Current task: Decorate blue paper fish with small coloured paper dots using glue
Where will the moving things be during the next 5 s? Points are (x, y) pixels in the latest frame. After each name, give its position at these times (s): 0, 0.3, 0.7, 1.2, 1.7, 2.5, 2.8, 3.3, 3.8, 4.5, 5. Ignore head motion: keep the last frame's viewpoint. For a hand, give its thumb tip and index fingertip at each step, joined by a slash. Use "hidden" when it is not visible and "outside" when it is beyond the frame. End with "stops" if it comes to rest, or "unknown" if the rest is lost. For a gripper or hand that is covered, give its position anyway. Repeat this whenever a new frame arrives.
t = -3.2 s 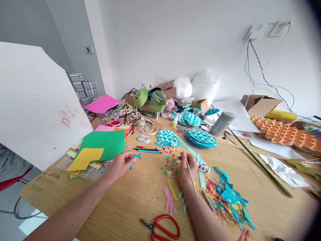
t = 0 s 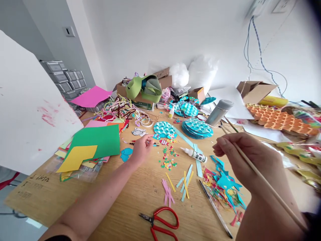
wooden stick: (261, 176) (248, 177) (206, 165) (189, 171) (177, 168) (188, 161) (192, 161) (190, 165) (199, 166) (203, 166) (208, 165)
plain blue paper fish: (127, 152) (127, 152) (127, 152) (127, 152) (127, 152) (130, 152) (135, 155) (140, 160) (143, 158) (146, 155) (143, 159)
plain blue paper fish: (124, 157) (124, 157) (124, 157) (124, 157) (124, 157) (125, 158) (134, 164) (141, 174) (137, 176) stops
left hand: (153, 141)/(154, 136) (153, 141)/(153, 135) (155, 142)/(156, 137) (155, 142)/(156, 137) (152, 139)/(153, 135) (123, 161)/(131, 152) (135, 170)/(135, 162) (143, 166)/(138, 161) (142, 164)/(141, 159) (143, 158)/(147, 151) (137, 157)/(145, 155)
right hand: (217, 139)/(216, 143) (206, 143)/(207, 146) (181, 146)/(179, 152) (175, 156)/(174, 159) (171, 154)/(169, 157) (179, 147)/(178, 146) (181, 148)/(180, 145) (180, 149)/(179, 147) (187, 148)/(185, 146) (192, 148)/(188, 145) (195, 148)/(193, 144)

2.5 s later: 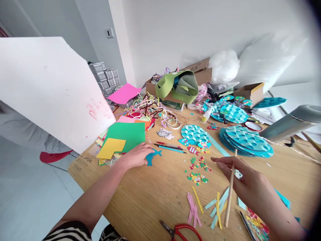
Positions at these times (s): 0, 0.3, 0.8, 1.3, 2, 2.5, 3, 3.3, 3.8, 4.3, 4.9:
wooden stick: (231, 188) (238, 191) (235, 196) (249, 201) (258, 203) (267, 204) (256, 198) (256, 197) (262, 203) outside outside
plain blue paper fish: (154, 153) (159, 158) (164, 165) (167, 164) (171, 162) (167, 166) stops
plain blue paper fish: (149, 160) (158, 169) (166, 184) (163, 187) (163, 187) (163, 187) (162, 183) (167, 184) (172, 179) (166, 175) (166, 175)
left hand: (147, 161)/(155, 154) (158, 173)/(159, 165) (167, 172)/(162, 165) (166, 169)/(165, 163) (167, 163)/(172, 156) (161, 160)/(170, 160) (162, 184)/(163, 183) (167, 188)/(168, 180) (173, 182)/(173, 174) (160, 165)/(164, 163) (156, 161)/(159, 155)
right hand: (217, 166)/(215, 162) (221, 168)/(219, 162) (222, 171)/(217, 165) (234, 175)/(228, 168) (243, 177)/(235, 168) (248, 179)/(242, 169) (240, 175)/(237, 167) (239, 174)/(235, 167) (248, 176)/(242, 168) (251, 220)/(241, 210) outside

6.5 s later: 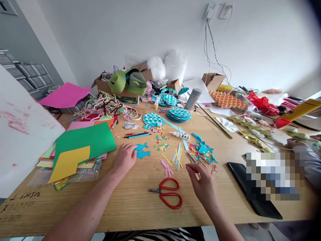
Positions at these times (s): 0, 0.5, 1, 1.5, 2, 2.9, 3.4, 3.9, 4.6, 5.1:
white glue bottle: (181, 135) (181, 135) (179, 134) (180, 129) (168, 125) (222, 103) (240, 100) (205, 103) (165, 132) (168, 134)
red-handled scissors: (167, 192) (167, 192) (167, 192) (167, 192) (167, 192) (177, 167) (179, 133) (176, 132) stops
plain blue paper fish: (141, 147) (141, 147) (141, 147) (141, 147) (142, 148) (146, 146) (146, 146) (146, 146) (147, 150) (149, 156)
plain blue paper fish: (142, 155) (142, 155) (142, 155) (142, 155) (142, 155) (142, 155) (142, 155) (142, 155) (146, 156) (151, 163)
left hand: (135, 151)/(138, 147) (136, 153)/(140, 149) (134, 155)/(141, 152) (138, 157)/(144, 154) (142, 160)/(146, 153) (177, 167)/(179, 163) (182, 133)/(182, 131) (142, 145)/(145, 146) (142, 157)/(146, 153) (146, 165)/(150, 160)
right hand: (187, 168)/(185, 168) (167, 157)/(168, 159) (183, 136)/(182, 134) (181, 134)/(182, 132) (172, 120)/(171, 121) (231, 102)/(230, 102) (250, 101)/(249, 103) (208, 104)/(214, 103) (170, 136)/(169, 131) (169, 137)/(171, 133)

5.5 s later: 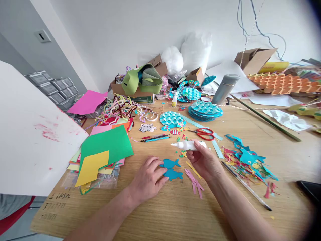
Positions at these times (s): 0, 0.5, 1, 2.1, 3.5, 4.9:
white glue bottle: (190, 145) (185, 145) (184, 149) (173, 153) stops
right hand: (195, 141)/(193, 141) (186, 145)/(187, 141) (181, 146)/(180, 151) (166, 153)/(174, 156) stops

